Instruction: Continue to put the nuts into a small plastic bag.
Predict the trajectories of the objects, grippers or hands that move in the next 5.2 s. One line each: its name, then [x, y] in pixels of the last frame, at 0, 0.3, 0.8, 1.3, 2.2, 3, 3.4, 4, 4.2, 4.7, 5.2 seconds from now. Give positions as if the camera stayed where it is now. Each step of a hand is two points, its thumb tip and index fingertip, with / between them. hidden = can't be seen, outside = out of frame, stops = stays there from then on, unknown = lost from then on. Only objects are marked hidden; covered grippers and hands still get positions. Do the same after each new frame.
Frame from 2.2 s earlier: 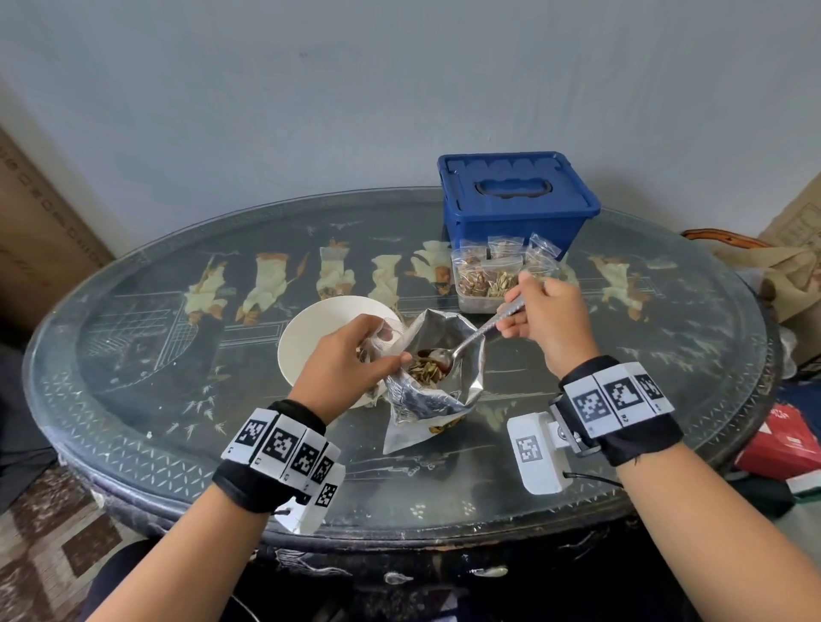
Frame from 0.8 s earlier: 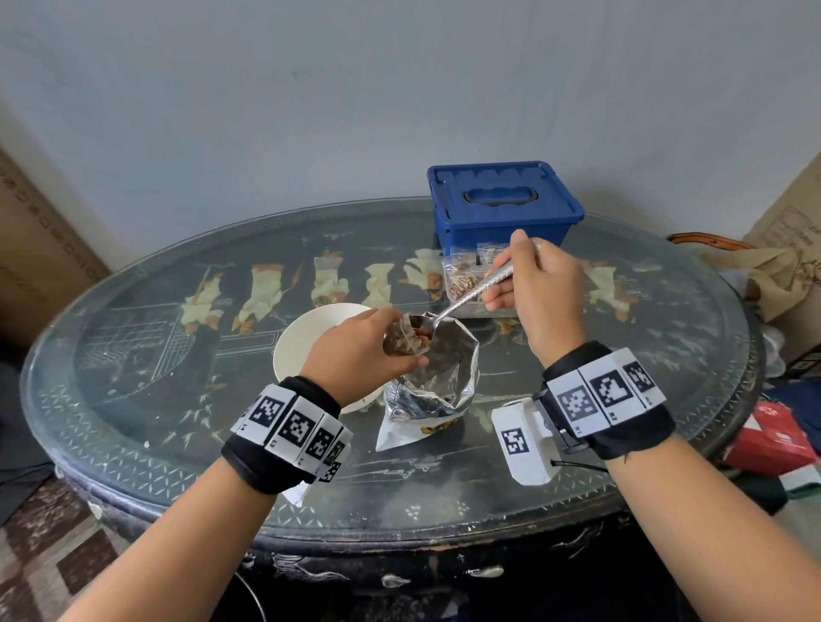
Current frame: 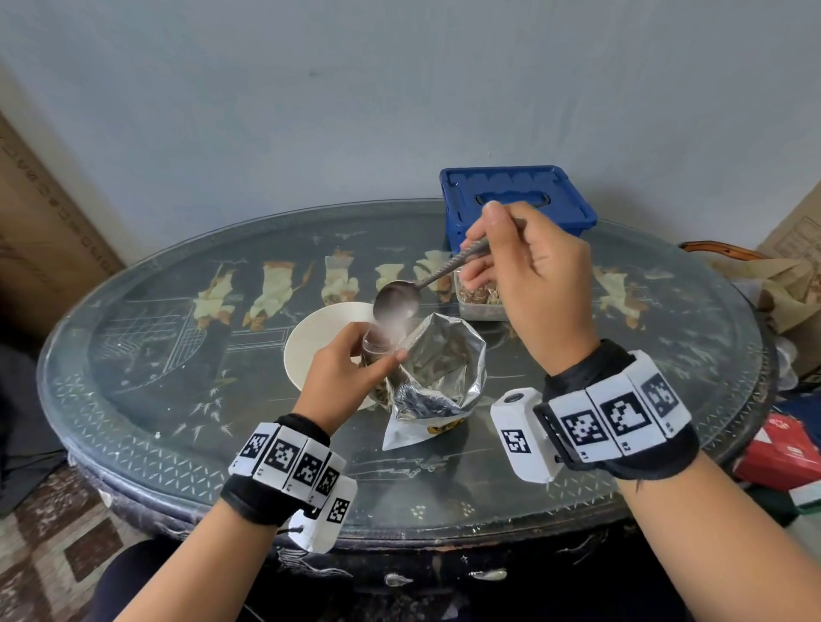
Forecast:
metal spoon: [437, 273] [474, 316] [454, 382] [444, 378] [474, 342] [473, 310] [460, 302] [404, 299] [390, 297] [393, 287] [427, 274]
small clear plastic bag: [378, 354] [384, 369] [392, 372] [392, 373] [373, 354] [399, 347] [398, 344] [379, 346] [375, 345] [365, 351] [366, 353]
left hand: [402, 351]/[384, 339] [407, 361]/[388, 349] [416, 377]/[396, 359] [417, 379]/[398, 358] [402, 354]/[385, 335] [426, 352]/[403, 326] [427, 351]/[402, 327] [417, 347]/[387, 329] [410, 344]/[383, 329] [393, 346]/[363, 336] [396, 350]/[367, 342]
right hand: [494, 206]/[471, 231] [515, 248]/[500, 278] [446, 336]/[458, 359] [462, 320]/[459, 351] [542, 278]/[522, 304] [549, 244]/[524, 275] [522, 230]/[497, 264] [417, 224]/[416, 265] [390, 234]/[400, 273] [405, 205]/[410, 244] [471, 199]/[452, 227]

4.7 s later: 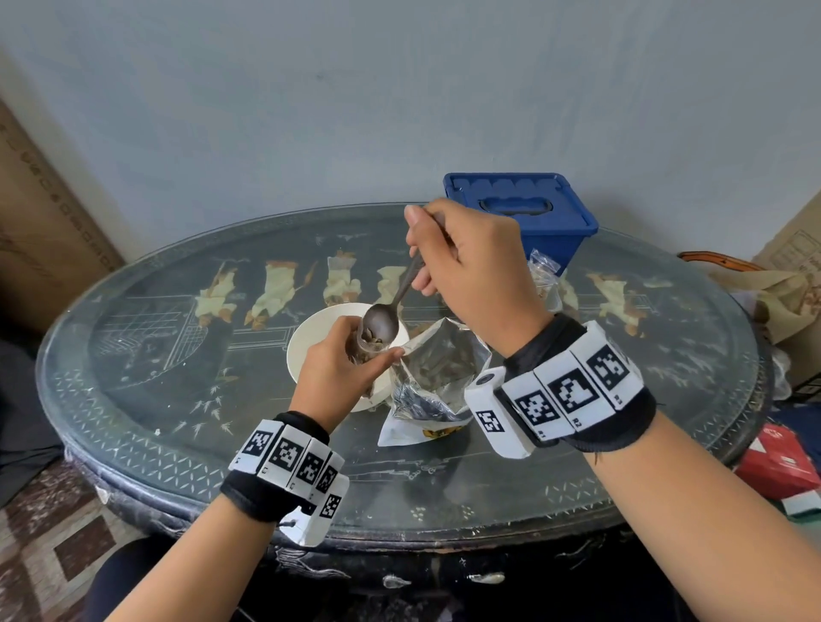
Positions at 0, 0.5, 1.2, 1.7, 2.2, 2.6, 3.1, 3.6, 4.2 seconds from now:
metal spoon: [403, 289] [437, 276] [443, 377] [451, 365] [459, 357] [488, 331] [484, 300] [448, 273] [489, 314]
small clear plastic bag: [369, 351] [370, 354] [380, 364] [379, 363] [377, 359] [377, 349] [408, 342] [392, 335] [376, 341]
left hand: [398, 347]/[367, 337] [400, 351]/[372, 343] [406, 367]/[381, 353] [404, 366]/[380, 352] [406, 364]/[380, 345] [409, 354]/[386, 329] [438, 348]/[411, 310] [423, 335]/[391, 329] [406, 342]/[380, 329]
right hand: [417, 208]/[420, 247] [483, 204]/[463, 231] [436, 338]/[443, 356] [457, 313]/[450, 347] [505, 293]/[489, 321] [559, 263]/[538, 291] [569, 223]/[540, 256] [493, 201]/[470, 234] [524, 237]/[513, 266]

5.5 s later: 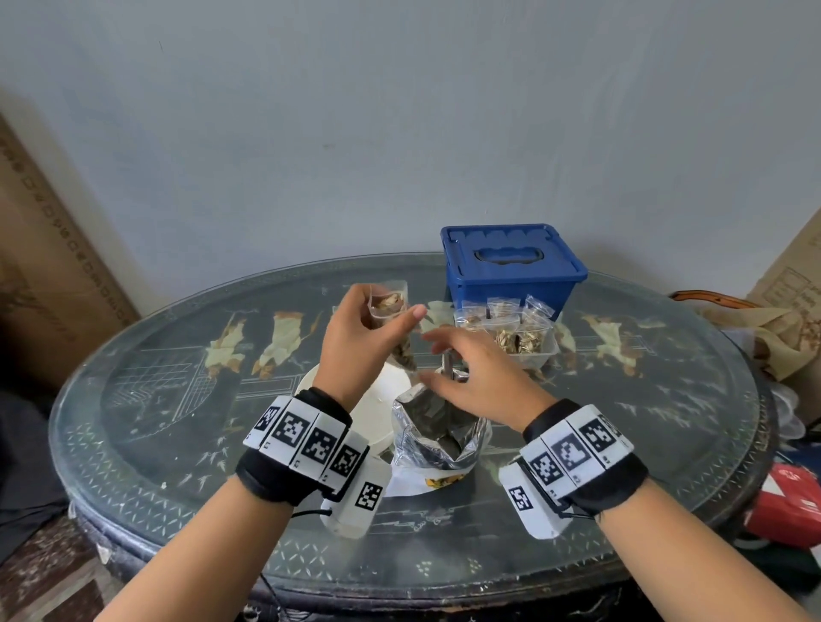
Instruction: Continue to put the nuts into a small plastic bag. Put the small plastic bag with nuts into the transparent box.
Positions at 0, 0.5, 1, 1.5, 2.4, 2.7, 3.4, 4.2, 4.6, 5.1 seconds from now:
metal spoon: [448, 400] [450, 404] [450, 404] [450, 404] [450, 404] [450, 404] [450, 404] [450, 404] [449, 412] [404, 334]
small clear plastic bag: [390, 318] [433, 296] [483, 259] [479, 316] [481, 321] [480, 325] [479, 330] stops
foil pouch of mixed nuts: [437, 439] [437, 439] [437, 439] [437, 439] [437, 439] [437, 439] [437, 439] [437, 439] [443, 438] [417, 465]
left hand: [425, 305]/[400, 297] [412, 272]/[429, 268] [466, 236]/[473, 231] [471, 299]/[466, 303] [467, 307]/[464, 298] [462, 324]/[465, 319] [458, 338]/[464, 337] [436, 324]/[433, 316] [447, 479]/[435, 375] [415, 484]/[397, 409]
right hand: [416, 370]/[419, 332] [436, 326]/[429, 312] [500, 236]/[490, 231] [489, 304]/[486, 303] [480, 333]/[491, 309] [486, 329]/[491, 314] [482, 333]/[484, 315] [457, 317]/[452, 320] [442, 363]/[441, 366] [431, 269]/[428, 272]

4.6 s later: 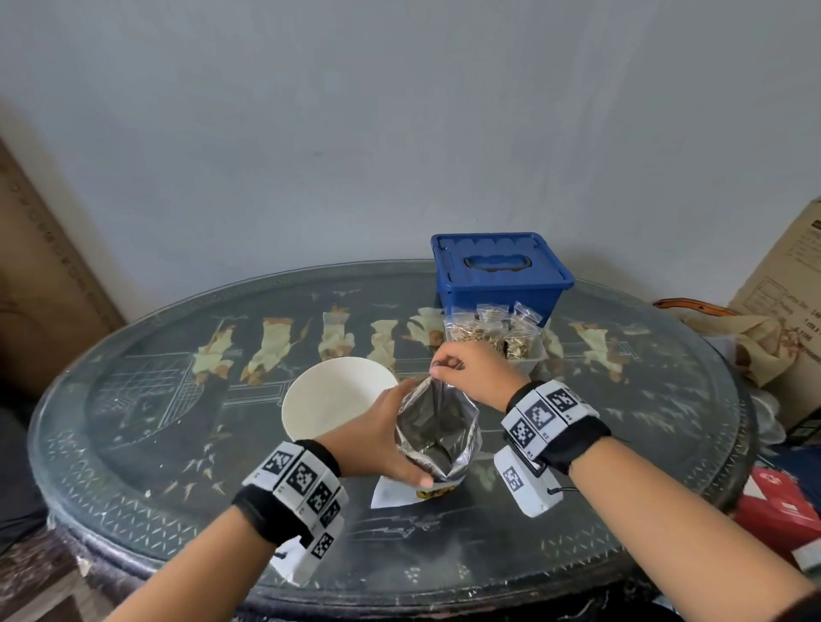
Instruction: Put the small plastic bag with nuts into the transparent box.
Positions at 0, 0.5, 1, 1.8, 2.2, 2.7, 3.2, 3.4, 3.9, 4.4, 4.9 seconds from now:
metal spoon: [437, 417] [392, 338] [371, 400] [365, 415] [357, 432] stops
foil pouch of mixed nuts: [432, 444] [406, 470] [388, 477] [402, 384] [404, 352] [376, 374] [372, 325] [373, 324] [380, 320] [383, 334] [400, 318]
left hand: [435, 483]/[424, 380] [403, 489]/[386, 414] [379, 504]/[365, 422] [365, 376]/[377, 326] [410, 330]/[421, 302] [381, 312]/[391, 308] [342, 224]/[343, 235] [334, 224]/[341, 245] [351, 217]/[354, 240] [352, 224]/[348, 243] [378, 307]/[362, 286]
right hand: [431, 368]/[430, 371] [419, 275]/[417, 278] [414, 354]/[411, 359] [464, 368]/[451, 371] [453, 340]/[446, 337] [431, 362]/[427, 346] [430, 371]/[424, 352] [438, 375]/[431, 353] [433, 362]/[431, 343] [449, 360]/[441, 365] [458, 332]/[450, 322]

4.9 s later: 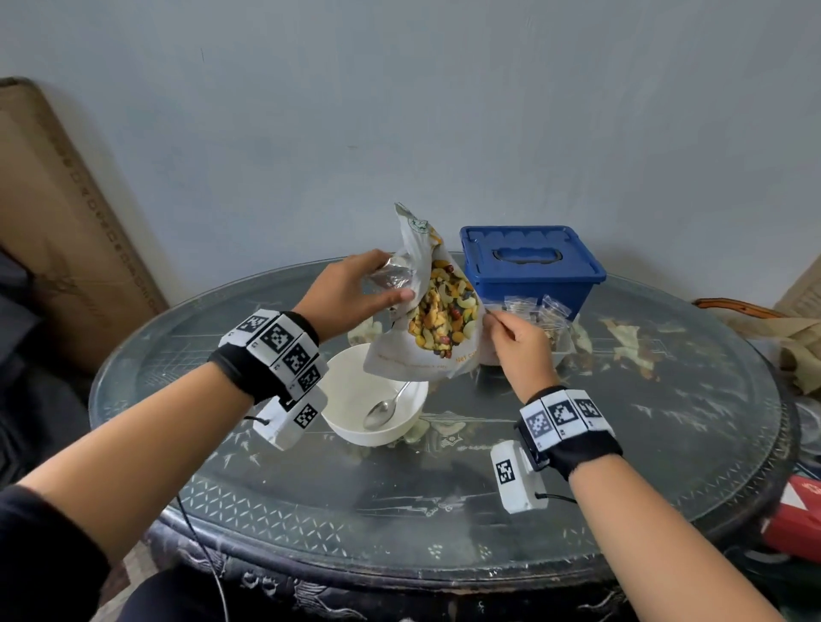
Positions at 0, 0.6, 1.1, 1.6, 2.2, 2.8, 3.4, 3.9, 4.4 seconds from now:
foil pouch of mixed nuts: [430, 305] [412, 279] [420, 291] [419, 321] [412, 298] [385, 326] [419, 315] [435, 281] [420, 317]
left hand: [410, 292]/[395, 271] [412, 239]/[392, 265] [426, 310]/[422, 285] [388, 287]/[400, 285] [369, 226]/[387, 232] [391, 251]/[413, 256] [341, 270]/[356, 291] [378, 272]/[388, 272] [421, 238]/[416, 243]
right hand: [487, 320]/[479, 310] [427, 340]/[436, 325] [454, 340]/[453, 340] [443, 354]/[442, 354] [429, 371]/[430, 346] [459, 327]/[439, 294] [472, 295]/[467, 301] [473, 259]/[464, 259] [454, 284]/[457, 268]

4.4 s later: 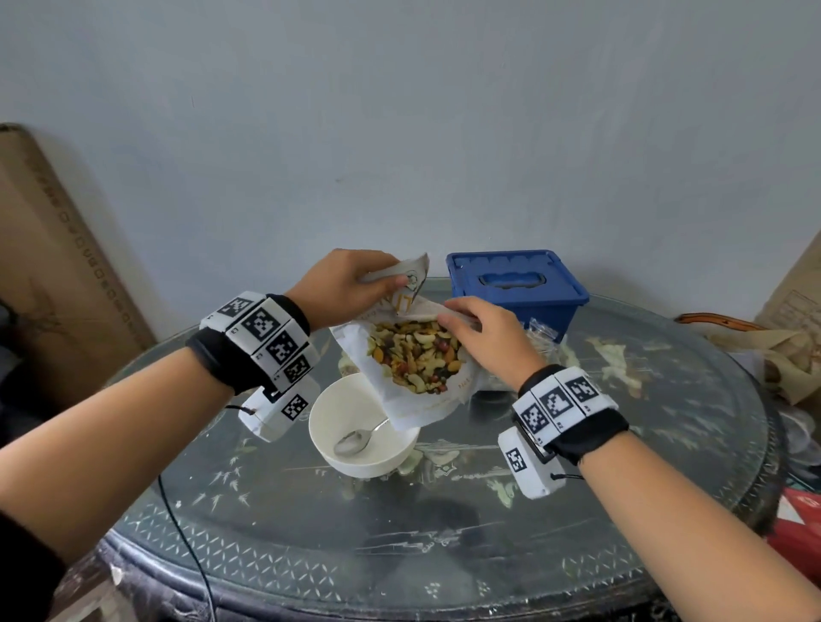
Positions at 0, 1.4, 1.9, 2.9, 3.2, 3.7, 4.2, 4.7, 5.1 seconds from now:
foil pouch of mixed nuts: [408, 349] [411, 350] [427, 362] [419, 354] [416, 364] [394, 372] [397, 372] [394, 352] [419, 354]
left hand: [405, 273]/[401, 277] [417, 250]/[399, 291] [391, 311]/[387, 322] [394, 311]/[387, 323] [382, 299]/[367, 305] [404, 312]/[394, 311] [406, 302]/[396, 296] [376, 284]/[353, 286] [365, 320]/[357, 311]
right hand: [440, 315]/[443, 298] [424, 323]/[426, 310] [463, 328]/[462, 329] [478, 325]/[471, 319] [473, 324]/[466, 323] [446, 332]/[440, 332] [450, 331]/[444, 332] [453, 312]/[450, 321] [474, 307]/[468, 310]

